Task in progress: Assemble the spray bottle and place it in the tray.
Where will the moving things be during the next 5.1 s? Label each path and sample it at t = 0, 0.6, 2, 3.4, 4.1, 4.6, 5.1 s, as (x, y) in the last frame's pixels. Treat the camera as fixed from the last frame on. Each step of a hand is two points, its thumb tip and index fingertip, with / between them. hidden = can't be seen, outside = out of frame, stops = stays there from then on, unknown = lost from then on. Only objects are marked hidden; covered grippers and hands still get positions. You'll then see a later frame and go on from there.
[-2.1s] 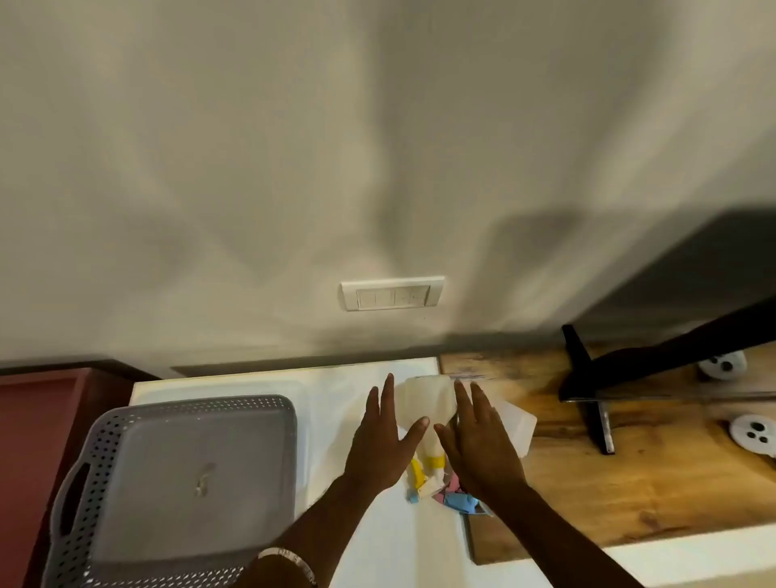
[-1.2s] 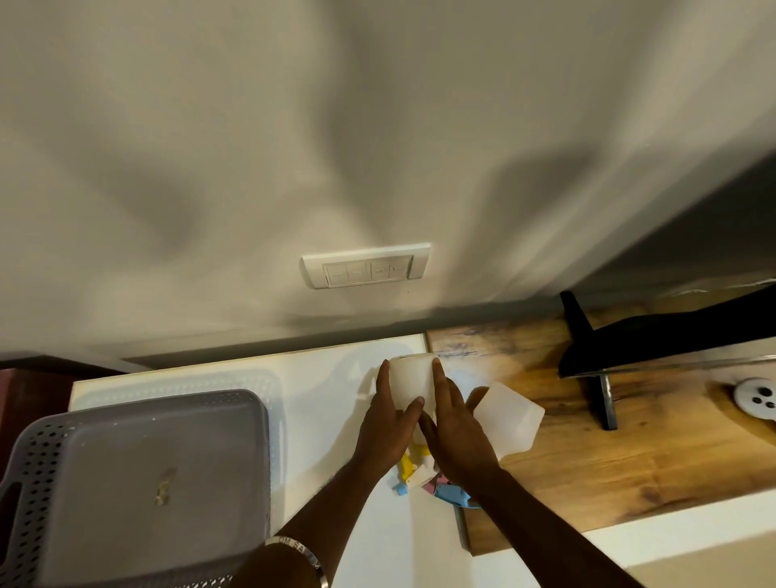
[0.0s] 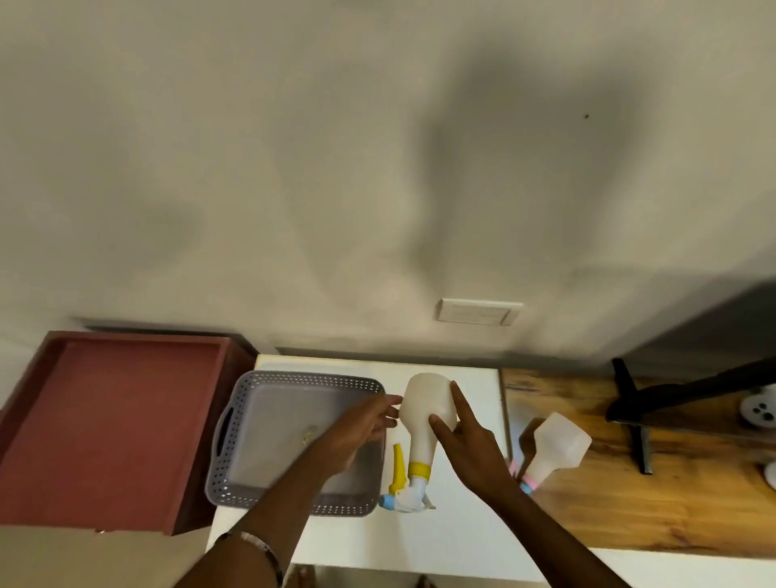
spray bottle with yellow trigger and blue nozzle: (424, 427) (268, 453) (247, 468) stops
spray bottle with blue head and pink trigger: (553, 450) (553, 450) (553, 450) (553, 450) (550, 445) (553, 443) (508, 421)
left hand: (390, 397)/(404, 404) (245, 445)/(255, 430) (224, 454)/(233, 449) (531, 468)/(512, 438) (563, 437)/(538, 414) (548, 418)/(544, 416) (492, 392)/(499, 391)
right hand: (429, 418)/(450, 383) (272, 441)/(289, 434) (263, 452)/(283, 444) (603, 514)/(619, 475) (549, 446)/(581, 419) (564, 438)/(588, 408) (532, 405)/(538, 377)

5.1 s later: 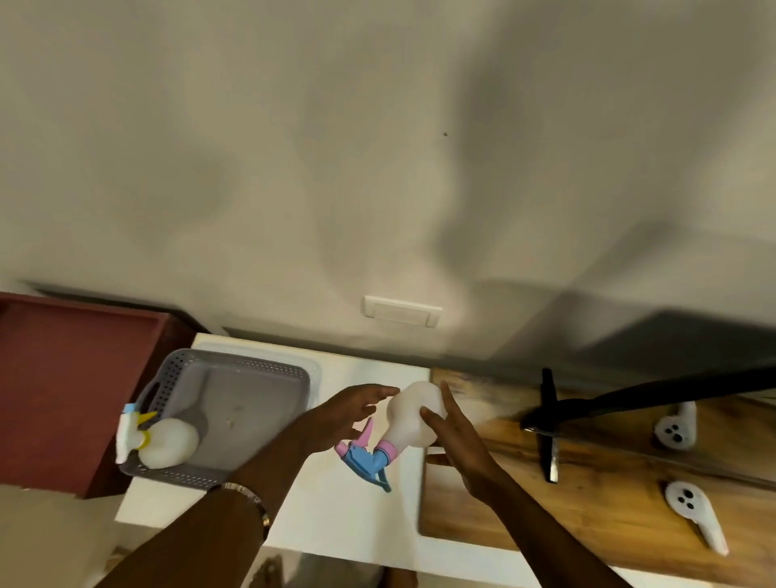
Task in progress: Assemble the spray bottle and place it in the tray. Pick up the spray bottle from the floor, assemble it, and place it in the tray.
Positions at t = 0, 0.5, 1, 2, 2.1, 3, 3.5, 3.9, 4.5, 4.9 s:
spray bottle with blue head and pink trigger: (406, 421) (244, 367) (163, 359) (197, 385) stops
left hand: (385, 392)/(398, 392) (206, 339)/(230, 339) (141, 332)/(144, 343) (176, 370)/(183, 368) (176, 370)/(182, 367) outside outside outside outside outside
right hand: (418, 408)/(439, 381) (250, 353)/(252, 350) (172, 350)/(170, 354) (181, 375)/(204, 374) (186, 377)/(211, 376) (66, 396)/(114, 377) outside outside outside outside

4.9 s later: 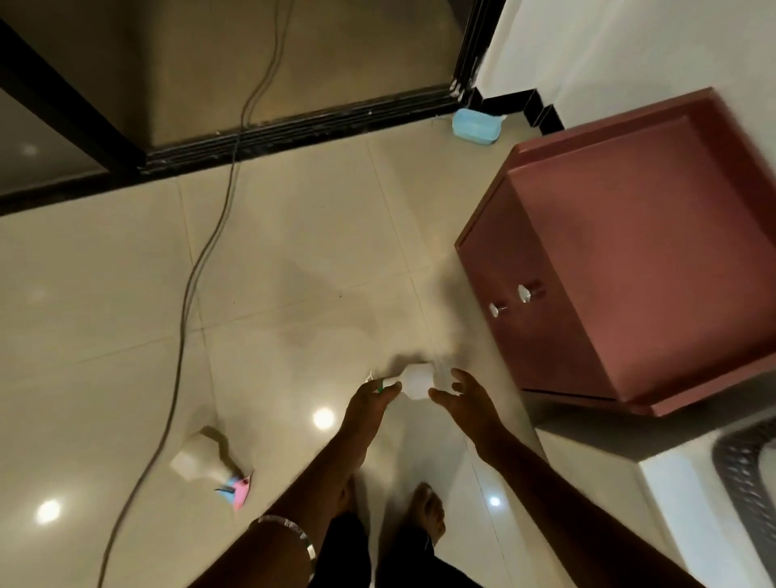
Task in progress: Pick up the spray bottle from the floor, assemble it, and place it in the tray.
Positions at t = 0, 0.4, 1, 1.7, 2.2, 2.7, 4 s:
spray bottle with green trigger: (412, 382) (412, 382) (406, 382) (360, 384) (506, 433) outside outside
left hand: (399, 389)/(398, 389) (387, 373)/(374, 371) (377, 373)/(367, 375) (379, 376)/(358, 384) (529, 398)/(492, 342) unknown
right hand: (428, 391)/(450, 371) (408, 379)/(429, 362) (408, 377)/(426, 362) (412, 424)/(431, 388) (470, 490)/(516, 409) outside outside

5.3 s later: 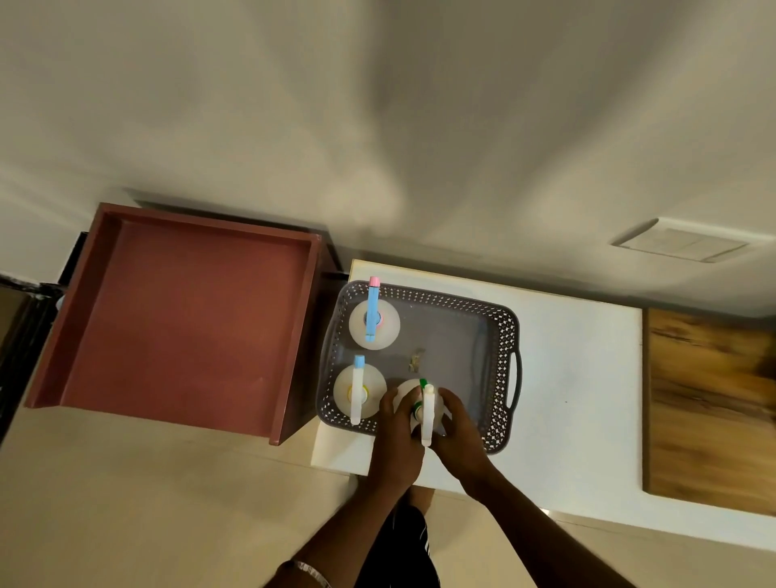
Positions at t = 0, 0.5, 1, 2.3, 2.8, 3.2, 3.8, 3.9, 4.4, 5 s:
left hand: (422, 428)/(413, 388) (424, 432)/(407, 389) (416, 582)/(387, 524) outside outside outside outside outside outside outside
right hand: (418, 436)/(434, 394) (420, 448)/(450, 395) (420, 567)/(442, 483) outside outside outside outside outside outside outside

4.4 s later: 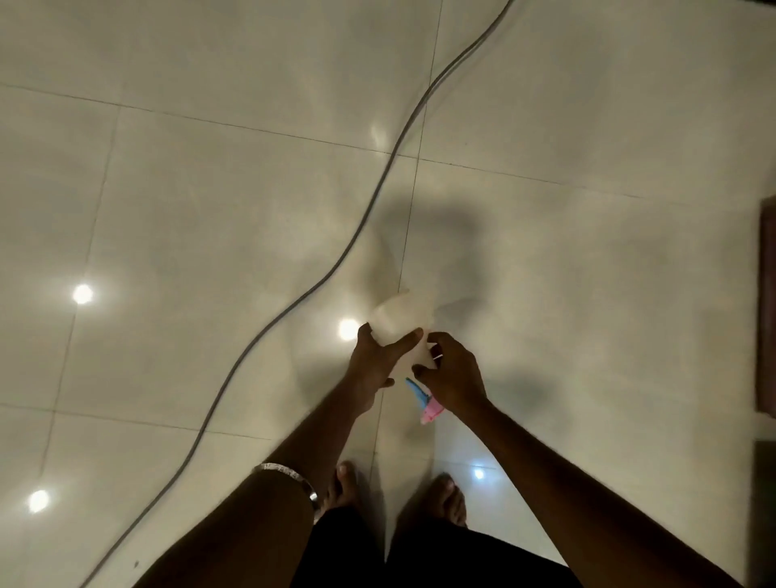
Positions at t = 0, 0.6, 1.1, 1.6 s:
spray bottle with pink head and blue trigger: (406, 333) (661, 469) hidden hidden
left hand: (419, 331)/(383, 325) (756, 387)/(510, 368) unknown
right hand: (411, 370)/(425, 345) outside/(720, 493) unknown

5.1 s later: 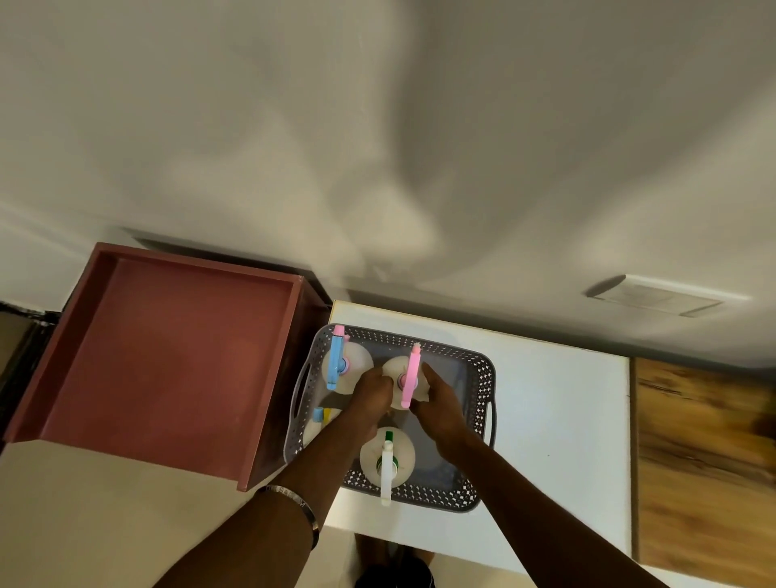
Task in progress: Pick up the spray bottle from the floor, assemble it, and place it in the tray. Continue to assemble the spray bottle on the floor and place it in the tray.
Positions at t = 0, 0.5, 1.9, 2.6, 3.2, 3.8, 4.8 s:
left hand: (390, 373)/(387, 382) (396, 377)/(381, 358) outside outside outside outside outside
right hand: (399, 393)/(408, 366) (429, 415)/(442, 378) outside outside outside outside outside

